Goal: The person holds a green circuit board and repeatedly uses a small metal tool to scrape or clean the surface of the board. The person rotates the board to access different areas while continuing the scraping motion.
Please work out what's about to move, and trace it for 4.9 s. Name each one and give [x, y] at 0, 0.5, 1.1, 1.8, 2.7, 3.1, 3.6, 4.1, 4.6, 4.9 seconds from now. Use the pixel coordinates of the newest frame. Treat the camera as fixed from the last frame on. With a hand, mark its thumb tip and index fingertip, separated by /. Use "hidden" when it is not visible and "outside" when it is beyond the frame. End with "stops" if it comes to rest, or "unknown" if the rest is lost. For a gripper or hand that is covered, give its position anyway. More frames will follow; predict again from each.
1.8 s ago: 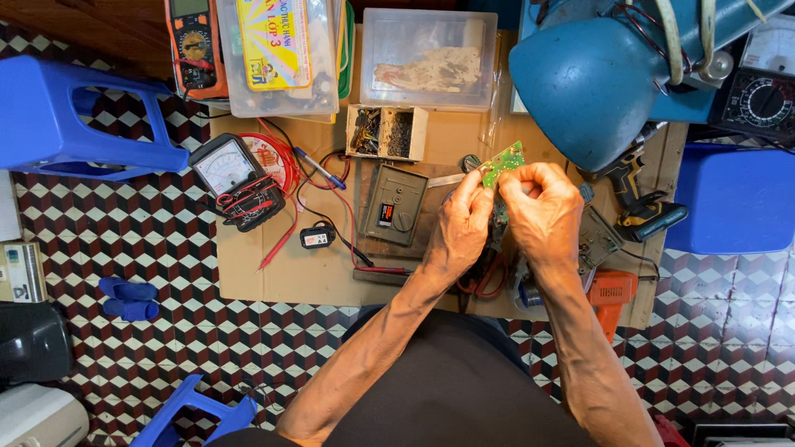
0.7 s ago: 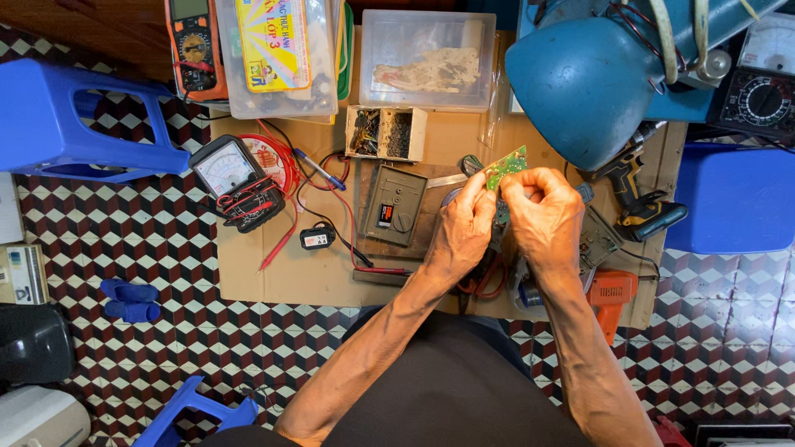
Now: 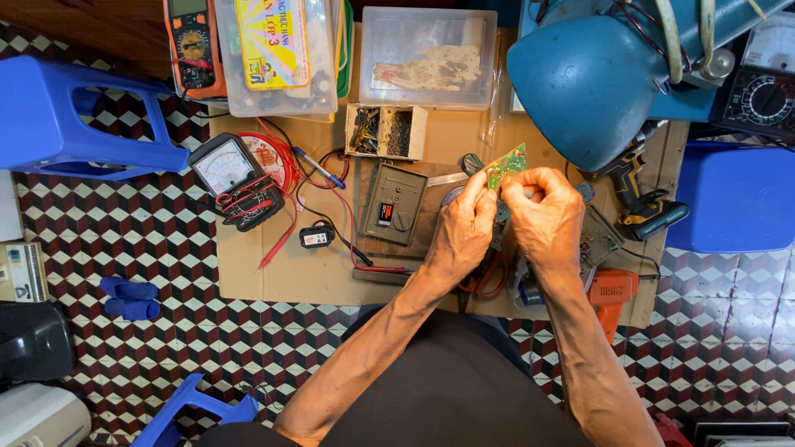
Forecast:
green circuit board: [504, 165] [504, 166] [505, 191] [502, 198] [487, 198] [478, 193] [487, 192] [461, 205] [462, 242] [501, 271]
small metal scraping tool: hidden hidden [545, 194] [534, 204] hidden hidden [555, 204] [565, 202] [568, 210] [553, 211]
left hand: [491, 190]/[495, 176] [488, 191]/[493, 169] [478, 193]/[493, 181] [481, 196]/[497, 189] [462, 200]/[475, 190] [458, 191]/[469, 183] [466, 189]/[481, 177] [467, 177]/[473, 144] [483, 205]/[491, 194] [514, 230]/[518, 226]
right hand: [510, 183]/[518, 186] [507, 185]/[513, 188] [555, 194]/[552, 190] [545, 211]/[548, 195] [545, 218]/[542, 210] [556, 213]/[548, 207] [549, 231]/[535, 219] [560, 221]/[547, 208] [547, 233]/[539, 221] [558, 251]/[552, 238]

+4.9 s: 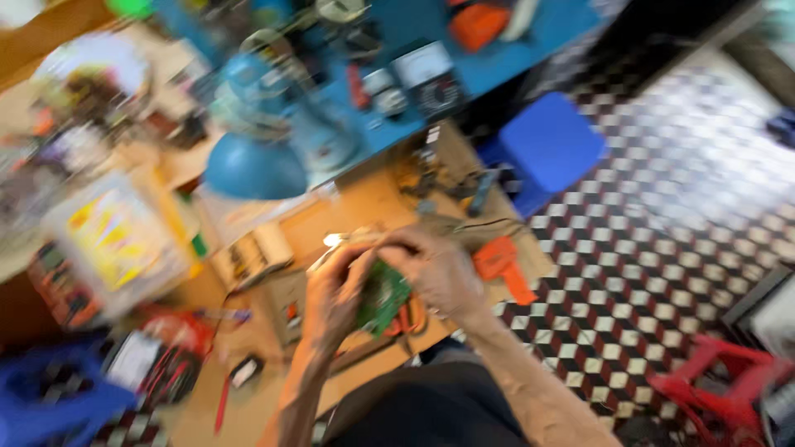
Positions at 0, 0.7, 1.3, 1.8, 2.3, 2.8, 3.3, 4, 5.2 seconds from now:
green circuit board: [381, 296] [377, 291] [372, 289] [377, 291] [372, 294] [370, 275] [353, 242] [346, 230] [344, 225]
small metal scraping tool: [375, 230] [359, 246] [356, 245] [360, 245] [355, 248] [352, 232] [345, 237] hidden hidden
left hand: [366, 260]/[373, 255] [354, 258]/[360, 251] [351, 257]/[356, 249] [357, 258]/[358, 244] [353, 260]/[357, 252] [344, 250]/[345, 238] [333, 246]/[341, 228] [340, 251]/[341, 235] [341, 247]/[341, 230]
right hand: [389, 254]/[386, 248] [364, 244]/[362, 239] [361, 245]/[363, 244] [366, 240]/[367, 239] [359, 251]/[363, 247] [359, 231]/[362, 227] [348, 239]/[354, 236] [346, 243]/[356, 241] [348, 232]/[359, 233]

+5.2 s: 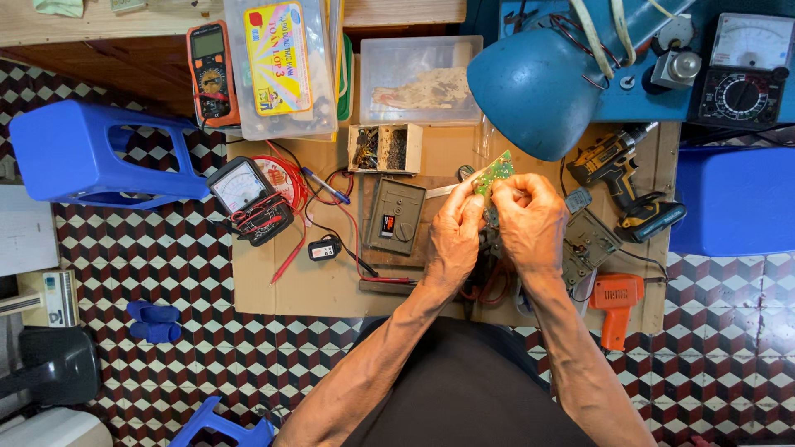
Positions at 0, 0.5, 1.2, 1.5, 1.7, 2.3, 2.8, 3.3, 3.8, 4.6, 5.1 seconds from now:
green circuit board: [494, 175] [497, 176] [497, 178] [497, 177] [496, 178] [494, 192] [488, 199] [484, 195] [481, 184] stops
small metal scraping tool: hidden hidden hidden hidden hidden [499, 187] [502, 193] [483, 201] hidden hidden hidden
left hand: [479, 198]/[485, 178] [481, 200]/[486, 178] [481, 201]/[485, 179] [480, 201]/[485, 180] [480, 198]/[484, 176] [476, 198]/[484, 180] [463, 199]/[472, 181] [459, 198]/[468, 180] [462, 201]/[470, 182] [468, 204]/[471, 184] [470, 202]/[472, 182]
right hand: [498, 187]/[505, 193] [498, 192]/[505, 195] [496, 195]/[506, 197] [498, 195]/[507, 198] [495, 195]/[504, 198] [510, 184]/[516, 189] [506, 195]/[513, 198] [486, 205]/[497, 205] [478, 200]/[489, 204] [486, 196]/[496, 200] [486, 196]/[496, 200]

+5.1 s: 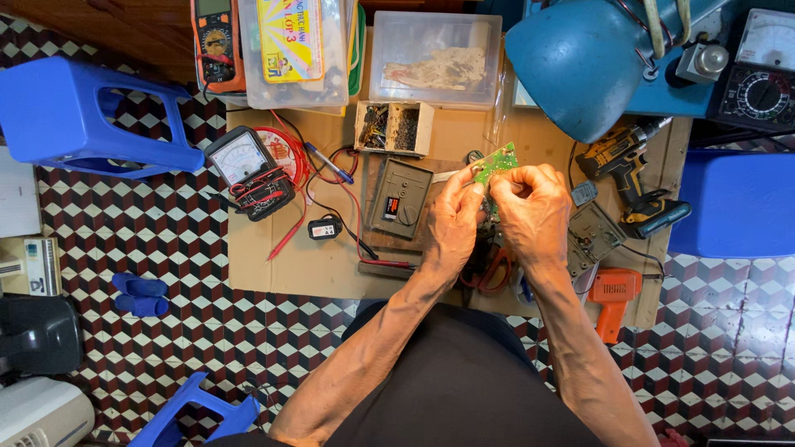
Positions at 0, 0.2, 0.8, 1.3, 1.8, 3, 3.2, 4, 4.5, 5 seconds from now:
green circuit board: [494, 168] [495, 170] [497, 168] [498, 169] [500, 188] [492, 182] stops
small metal scraping tool: hidden hidden hidden hidden [533, 178] [512, 182] [513, 182] [512, 183] [500, 186] [501, 185]
left hand: [478, 188]/[480, 168] [479, 189]/[481, 169] [481, 192]/[483, 169] [481, 195]/[484, 174] [468, 185]/[479, 167] [464, 173]/[478, 162] [465, 176]/[478, 163] [476, 189]/[490, 173] [479, 190]/[492, 178] [484, 190]/[496, 180]
right hand: [496, 183]/[505, 188] [496, 185]/[504, 191] [502, 181]/[510, 184] [500, 183]/[506, 187] [544, 177]/[540, 175] [518, 182]/[517, 184] [520, 183]/[518, 184] [514, 187]/[523, 190] [504, 188]/[512, 192] [508, 187]/[515, 191]

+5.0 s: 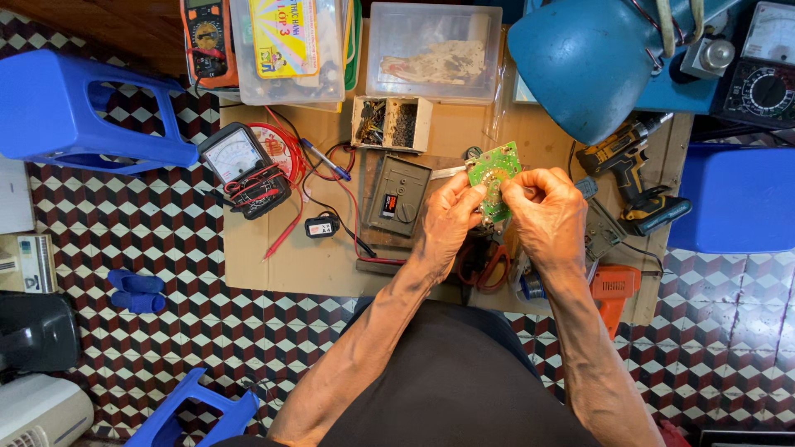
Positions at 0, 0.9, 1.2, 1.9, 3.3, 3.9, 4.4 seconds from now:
green circuit board: [493, 180] [494, 180] [493, 178] [493, 178] [492, 172] [484, 164] [490, 172]
left hand: [483, 188]/[496, 178] [482, 193]/[488, 176] [487, 191]/[488, 172] [485, 192]/[486, 172] [483, 194]/[484, 172] [471, 177]/[475, 156] [469, 158]/[487, 159]

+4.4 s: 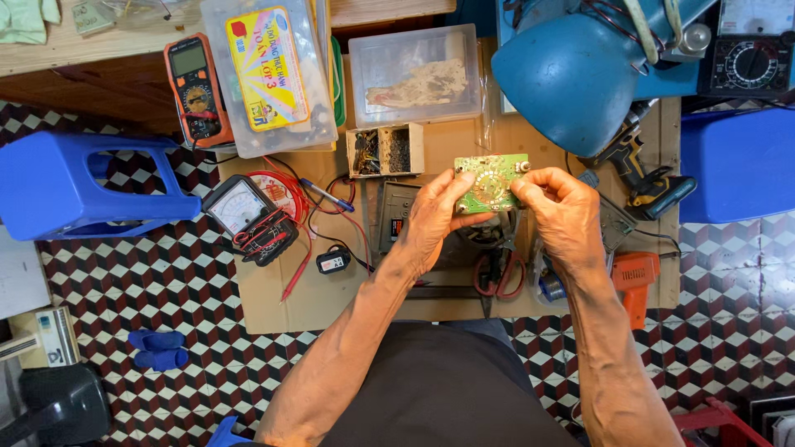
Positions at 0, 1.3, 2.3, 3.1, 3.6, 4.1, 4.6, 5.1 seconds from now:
green circuit board: [491, 183] [504, 176] [500, 183] [500, 183] [498, 181] [504, 175] [504, 171] [497, 175]
left hand: [468, 174]/[486, 170] [492, 193]/[492, 179] [483, 189]/[493, 179] [483, 193]/[485, 178] [483, 195]/[484, 180] [483, 167]/[487, 159] [489, 161]/[491, 150] [482, 163]/[492, 153]

